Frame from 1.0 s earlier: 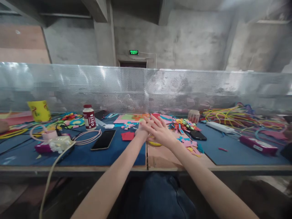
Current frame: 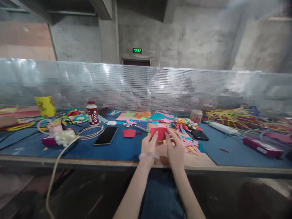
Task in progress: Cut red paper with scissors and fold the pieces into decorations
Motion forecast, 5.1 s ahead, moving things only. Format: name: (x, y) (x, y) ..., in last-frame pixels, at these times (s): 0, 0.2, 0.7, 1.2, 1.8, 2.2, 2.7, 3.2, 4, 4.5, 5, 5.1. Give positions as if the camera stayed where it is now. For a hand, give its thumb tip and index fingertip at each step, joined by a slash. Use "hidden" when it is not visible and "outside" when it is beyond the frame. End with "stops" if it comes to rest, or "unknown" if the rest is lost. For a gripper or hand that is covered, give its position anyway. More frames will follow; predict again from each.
red paper piece: (159, 133) (157, 133) (158, 133) (160, 134) (163, 133) (165, 132) (168, 133) (168, 133) (169, 136) stops
left hand: (159, 132)/(160, 132) (158, 131)/(159, 131) (162, 135)/(162, 132) (162, 135)/(163, 134) (162, 134)/(163, 134) (166, 137)/(163, 134) (166, 139)/(163, 135) (166, 138)/(163, 135) (162, 135)/(158, 133) stops
right hand: (167, 136)/(166, 129) (165, 138)/(160, 132) (170, 141)/(163, 134) (167, 138)/(166, 134) (167, 139)/(166, 137) (168, 138)/(166, 136) (168, 137)/(166, 135) (169, 137)/(166, 134) (166, 140)/(165, 137) stops

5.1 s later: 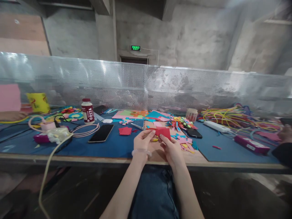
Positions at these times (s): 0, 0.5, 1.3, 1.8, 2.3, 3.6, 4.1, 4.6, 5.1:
red paper piece: (162, 133) (162, 133) (161, 132) (163, 133) (162, 133) (162, 127) (162, 127) (144, 125) (141, 125)
left hand: (155, 132)/(153, 131) (155, 131)/(153, 131) (153, 131)/(153, 131) (156, 131)/(155, 131) (156, 132)/(155, 133) (155, 131)/(154, 130) (154, 130)/(152, 130) (146, 127)/(143, 130) (140, 127)/(137, 131)
right hand: (161, 136)/(161, 136) (161, 136)/(160, 137) (161, 135)/(161, 136) (162, 135)/(161, 136) (163, 135)/(162, 135) (162, 133)/(160, 134) (165, 133)/(164, 136) (157, 126)/(155, 122) (148, 134)/(152, 133)

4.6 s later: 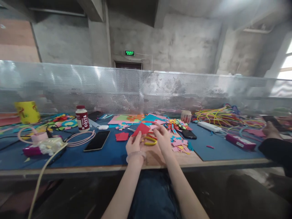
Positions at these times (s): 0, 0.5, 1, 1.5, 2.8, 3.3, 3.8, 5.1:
red paper piece: (141, 130) (138, 130) (168, 140) (180, 148) (163, 119) (164, 122) stops
scissors with yellow and red handles: (145, 137) (143, 136) (153, 128) (161, 123) (170, 149) (170, 149) stops
left hand: (143, 132)/(140, 135) (137, 132)/(135, 137) (166, 139)/(165, 140) (180, 148)/(174, 147) (162, 122)/(157, 114) (165, 127)/(163, 121) stops
right hand: (154, 131)/(152, 127) (146, 138)/(149, 137) (160, 138)/(156, 137) (164, 137)/(165, 125) (163, 161)/(162, 156) (162, 161)/(161, 154) (162, 160)/(160, 152) (161, 161)/(160, 160)

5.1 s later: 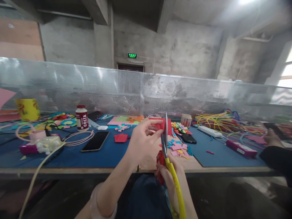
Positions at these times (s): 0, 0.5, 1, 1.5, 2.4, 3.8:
red paper piece: (163, 127) (163, 127) (162, 127) (157, 123) (158, 128) (159, 128)
scissors with yellow and red handles: (166, 155) (165, 155) (165, 154) (164, 146) (170, 154) (165, 159)
left hand: (162, 130)/(163, 122) (162, 131)/(163, 121) (162, 131)/(164, 121) (161, 126)/(162, 120) (158, 126)/(158, 132) (160, 127)/(158, 134)
right hand: (159, 165)/(158, 164) (159, 165)/(159, 168) (158, 162)/(158, 167) (160, 150)/(160, 157) (164, 163)/(164, 162) (158, 164)/(157, 170)

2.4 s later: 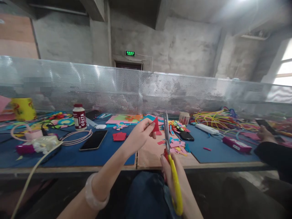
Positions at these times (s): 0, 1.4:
scissors with yellow and red handles: (168, 151) (163, 156)
right hand: (162, 160)/(162, 159) (156, 161)/(155, 167)

